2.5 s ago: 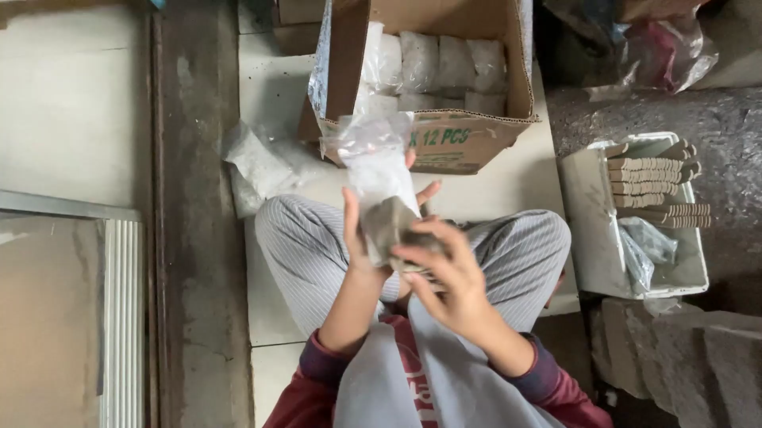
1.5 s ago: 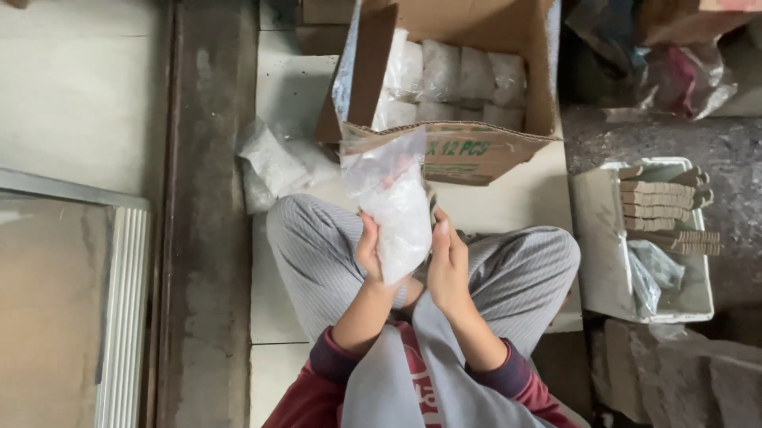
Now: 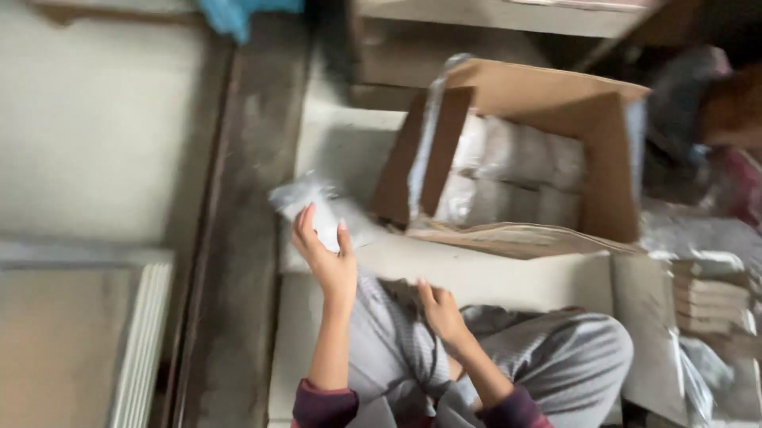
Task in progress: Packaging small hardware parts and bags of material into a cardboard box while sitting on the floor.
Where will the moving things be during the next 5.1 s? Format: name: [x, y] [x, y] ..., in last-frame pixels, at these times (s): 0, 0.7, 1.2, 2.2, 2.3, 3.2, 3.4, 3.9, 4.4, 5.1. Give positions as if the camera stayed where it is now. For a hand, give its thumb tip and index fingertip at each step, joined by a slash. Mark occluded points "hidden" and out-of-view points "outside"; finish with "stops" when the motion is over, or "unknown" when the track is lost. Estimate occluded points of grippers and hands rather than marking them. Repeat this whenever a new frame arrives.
clear bag of white granules: [501, 150] [501, 150] [506, 141] [590, 284] [594, 304] [642, 345] [594, 350] [608, 382] [595, 363] [545, 359]
grey-brown wiping cloth: [407, 300] [485, 347] [481, 342] outside [683, 375] [650, 341] [688, 357] [666, 377] [695, 362] [611, 346]
left hand: [341, 227]/[312, 206] [491, 182]/[497, 186] [509, 167]/[510, 164] [541, 295]/[550, 292] [545, 311]/[550, 305] [582, 353]/[590, 362] [551, 342]/[561, 354] [578, 361]/[567, 369] [543, 326]/[565, 330] [518, 331]/[572, 281]
right hand: [422, 281]/[416, 299] [505, 327]/[503, 344] [503, 320]/[482, 330] outside outside/[623, 369] [632, 421]/[581, 357] [711, 386]/[642, 326] [681, 336]/[639, 341] [749, 413]/[672, 353] [623, 408]/[598, 354]

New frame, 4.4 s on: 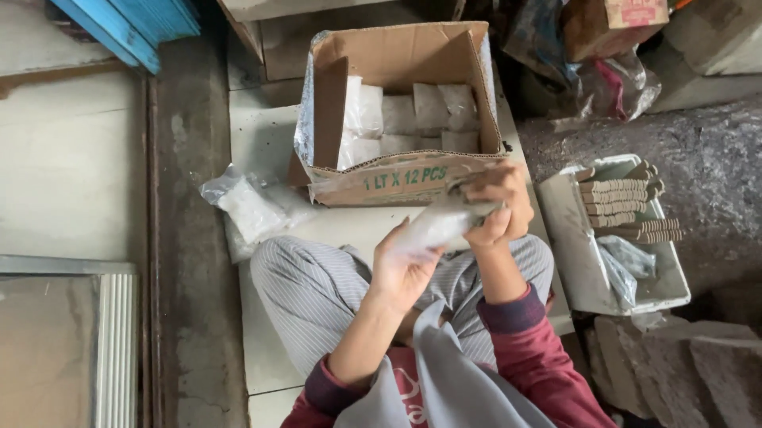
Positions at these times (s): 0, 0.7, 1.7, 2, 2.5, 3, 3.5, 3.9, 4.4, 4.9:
clear bag of white granules: [433, 229] [385, 232] [400, 244] [405, 259] [394, 233] [395, 261] [400, 258] [393, 244] [392, 248] [395, 261]
grey-brown wiping cloth: [474, 194] [426, 205] [384, 227] [401, 225] [389, 251] [379, 218] [407, 217] [437, 218] [423, 225] [407, 210]
left hand: [409, 221]/[426, 219] [348, 210]/[391, 165] [338, 208]/[388, 174] [345, 224]/[396, 192] [334, 200]/[385, 176] [344, 220]/[397, 199] [348, 227]/[407, 200] [339, 233]/[395, 194] [335, 232]/[399, 192] [346, 215]/[406, 208]
right hand: [506, 215]/[468, 197] [439, 248]/[425, 218] [401, 278]/[376, 263] [407, 237]/[390, 232] [364, 274]/[347, 251] [382, 215]/[361, 195] [390, 207]/[382, 199] [429, 200]/[434, 197] [409, 224]/[403, 222] [405, 219]/[385, 205]

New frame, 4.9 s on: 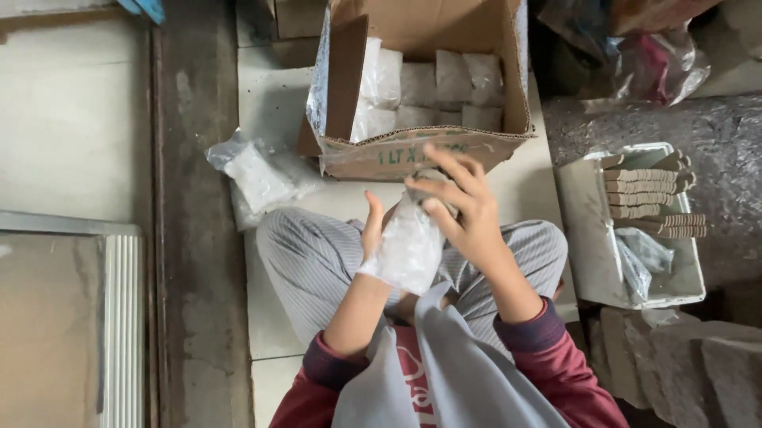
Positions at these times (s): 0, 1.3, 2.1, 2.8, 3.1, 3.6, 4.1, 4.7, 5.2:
clear bag of white granules: [408, 241] [409, 239] [446, 229] [466, 237] [452, 219] [437, 218] [429, 201] [452, 179] [410, 208]
grey-brown wiping cloth: [429, 190] [414, 183] [480, 176] [498, 195] [487, 208] [452, 208] [469, 205] [473, 211] [507, 237]
left hand: [360, 190]/[423, 186] [376, 189]/[398, 161] [443, 191]/[456, 169] [472, 200]/[484, 171] [436, 184]/[457, 150] [427, 170]/[437, 135] [408, 165]/[429, 128] [441, 207]/[434, 163] [360, 186]/[423, 153]
right hand: [426, 200]/[405, 183] [426, 178]/[434, 134] [489, 186]/[500, 147] [478, 190]/[496, 159] [464, 213]/[471, 190] [438, 215]/[455, 165] [445, 201]/[460, 174] [469, 205]/[467, 193] [483, 226]/[496, 224]

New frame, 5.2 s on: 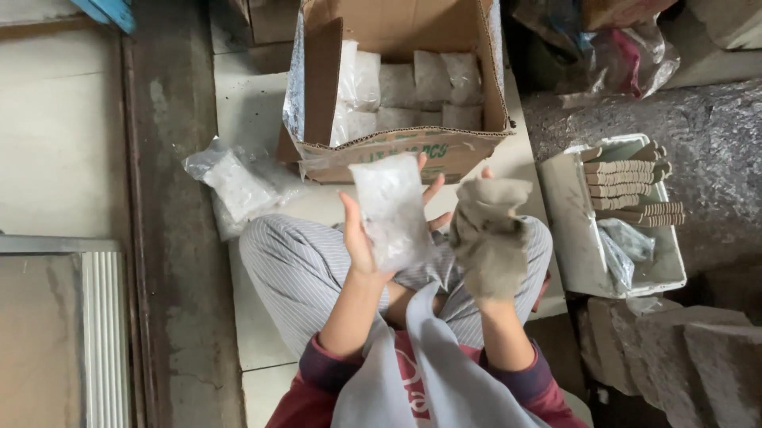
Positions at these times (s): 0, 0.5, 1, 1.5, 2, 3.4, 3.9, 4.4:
clear bag of white granules: [391, 212] [371, 195] [409, 231] [409, 191] [420, 221] [417, 233] [408, 219] [405, 213]
grey-brown wiping cloth: [489, 235] [387, 269] [415, 201] [416, 232] [452, 190] [435, 202] [439, 219] [423, 247]
left hand: [339, 191]/[401, 155] [335, 182]/[370, 149] [391, 187]/[408, 170] [389, 158]/[418, 145] [415, 171]/[428, 163] [405, 187]/[436, 183] [411, 179]/[419, 175] [389, 211]/[366, 165]
right hand: [466, 225]/[478, 223] [385, 282]/[375, 247] [410, 214]/[407, 162] [413, 246]/[412, 208] [450, 187]/[444, 169] [432, 198]/[435, 156] [434, 225]/[427, 228] [424, 251]/[429, 230]

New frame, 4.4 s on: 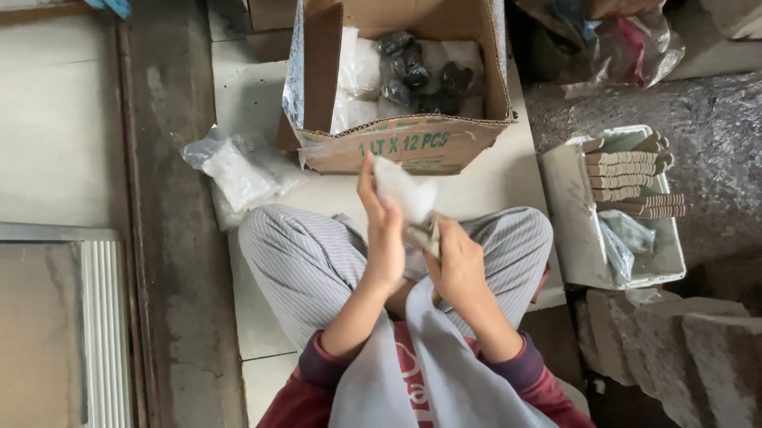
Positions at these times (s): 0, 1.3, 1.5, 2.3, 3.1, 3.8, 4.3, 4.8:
clear bag of white granules: [406, 202] [374, 211] [381, 209] [429, 221] [422, 220] [406, 217] [410, 228] [398, 241]
grey-brown wiping cloth: [424, 237] [456, 219] [434, 219] [465, 212] [448, 234] [449, 204] [427, 189] [424, 231]
left hand: [390, 198]/[367, 153] [340, 162]/[358, 135] [333, 199]/[361, 139] [422, 227]/[423, 220] [423, 212]/[420, 221] [404, 196]/[397, 211] [403, 202]/[396, 220] [395, 202]/[393, 212]
right hand: [425, 241]/[430, 220] [485, 210]/[445, 190] [458, 193]/[400, 188] [455, 206]/[459, 230] [456, 227]/[437, 218] [437, 216]/[429, 213] [412, 215]/[407, 199] [408, 252]/[401, 228]

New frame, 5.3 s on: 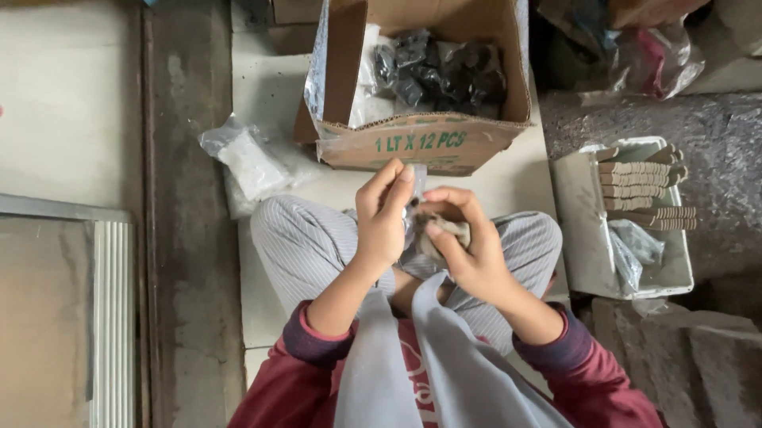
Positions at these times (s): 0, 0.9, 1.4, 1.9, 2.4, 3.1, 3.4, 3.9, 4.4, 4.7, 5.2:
clear bag of white granules: [411, 216] [418, 235] [434, 223] [449, 229] [445, 220] [432, 203] [436, 202] [426, 200] [389, 192] [302, 183] [232, 149]
grey-brown wiping cloth: [443, 232] [470, 215] [498, 207] [516, 223] [512, 231] [553, 188] [518, 204] [548, 188] [460, 205] [343, 212] [272, 174]
left hand: [410, 168]/[404, 202] [450, 184]/[443, 179] [460, 177]/[448, 188] [483, 180]/[469, 182] [458, 163]/[451, 168] [429, 157]/[434, 158] [444, 157]/[435, 157] [419, 153]/[404, 168] [356, 148]/[358, 168] [230, 148]/[253, 126] [235, 164]/[215, 150]
right hand: [428, 225]/[427, 193] [443, 248]/[452, 152] [469, 202]/[472, 127] [478, 234]/[454, 157] [487, 254]/[475, 142] [539, 184]/[536, 97] [500, 189]/[491, 129] [535, 161]/[547, 122] [430, 196]/[429, 178] [320, 213]/[336, 209] [240, 158]/[259, 148]

